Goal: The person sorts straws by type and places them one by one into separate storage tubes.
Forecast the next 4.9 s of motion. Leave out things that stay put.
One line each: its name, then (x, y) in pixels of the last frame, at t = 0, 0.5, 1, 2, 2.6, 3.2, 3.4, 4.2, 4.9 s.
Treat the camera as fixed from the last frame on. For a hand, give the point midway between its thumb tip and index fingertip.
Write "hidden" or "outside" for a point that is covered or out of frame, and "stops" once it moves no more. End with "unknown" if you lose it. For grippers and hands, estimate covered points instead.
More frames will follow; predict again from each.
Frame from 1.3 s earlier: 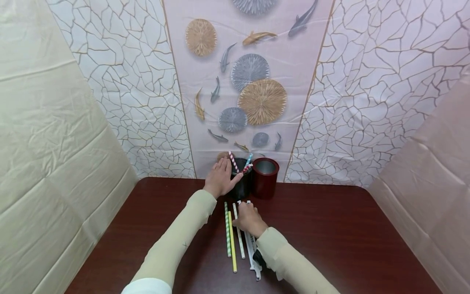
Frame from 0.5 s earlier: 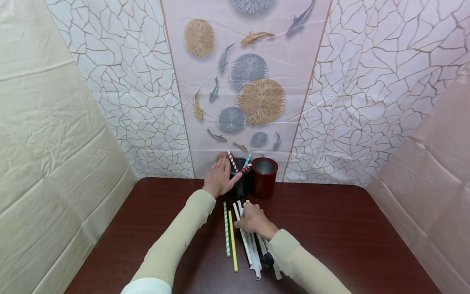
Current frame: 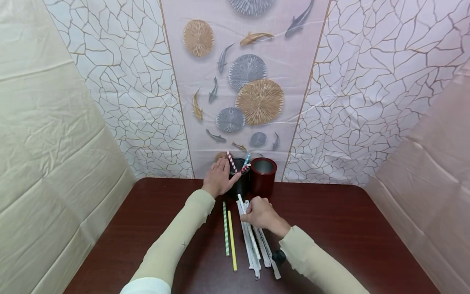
white paper straw: (249, 227) (251, 206) (250, 176) (243, 136) (237, 146) (242, 167) stops
right hand: (251, 218) (253, 199) (252, 168) (248, 133) (242, 141) (250, 140) (250, 144) (243, 175) (238, 208)

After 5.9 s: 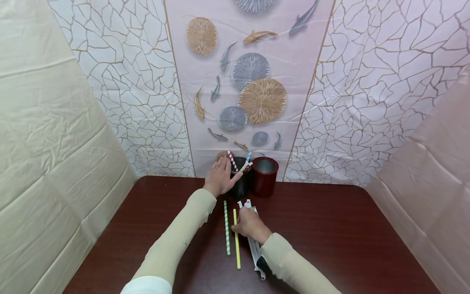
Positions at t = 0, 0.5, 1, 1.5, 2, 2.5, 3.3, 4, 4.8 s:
yellow straw: (236, 238) (241, 237) (246, 233) (253, 220) (252, 198) (250, 172) (242, 139) (241, 148) (244, 166)
right hand: (240, 228) (241, 226) (247, 221) (253, 208) (254, 187) (252, 160) (247, 133) (246, 142) (254, 145)

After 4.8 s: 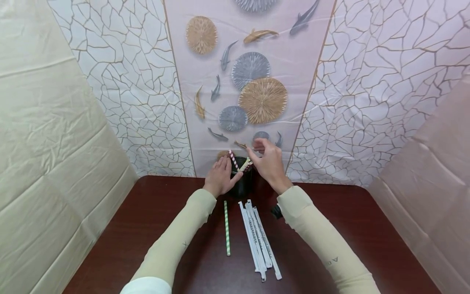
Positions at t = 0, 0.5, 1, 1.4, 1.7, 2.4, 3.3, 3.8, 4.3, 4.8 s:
green striped straw: (227, 228) (227, 228) (227, 228) (227, 228) (227, 228) (227, 228) (231, 230) (244, 233) (260, 224) (261, 191)
right hand: (255, 145) (255, 156) (247, 175) (242, 190) (237, 200) (231, 214) (232, 216) (247, 221) (260, 211) (264, 179)

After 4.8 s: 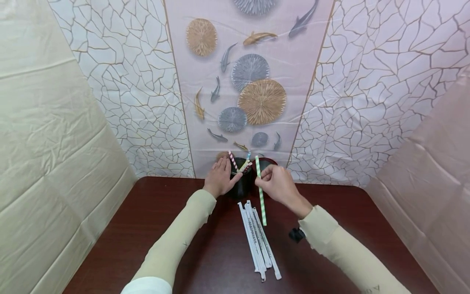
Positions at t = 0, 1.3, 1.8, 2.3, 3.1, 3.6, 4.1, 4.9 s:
green striped straw: (261, 191) (240, 142) (239, 166) stops
right hand: (263, 179) (246, 136) (246, 138) (258, 136) (274, 154) (271, 163) stops

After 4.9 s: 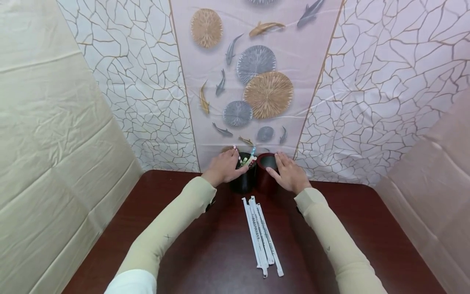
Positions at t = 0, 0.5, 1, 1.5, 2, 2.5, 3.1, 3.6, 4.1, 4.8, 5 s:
paper-wrapped straw: (251, 233) (251, 233) (251, 233) (251, 233) (251, 233) (247, 235) (240, 225) (234, 201) (240, 167) (258, 127) (264, 128)
left hand: (247, 159) (239, 179) (243, 196) (246, 203) (247, 201) (247, 201) (242, 189) (235, 168) (240, 136) (257, 101) (262, 107)

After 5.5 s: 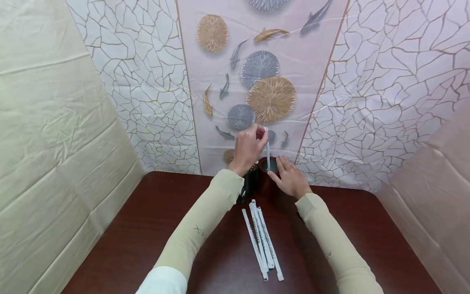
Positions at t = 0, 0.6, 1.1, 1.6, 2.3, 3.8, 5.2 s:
paper-wrapped straw: (268, 152) (267, 167) stops
paper-wrapped straw: (255, 245) (255, 245) (255, 245) (255, 245) (255, 245) (250, 240) (240, 171)
left hand: (270, 132) (267, 144) (252, 157) (246, 189) (251, 215) (250, 218) (241, 154)

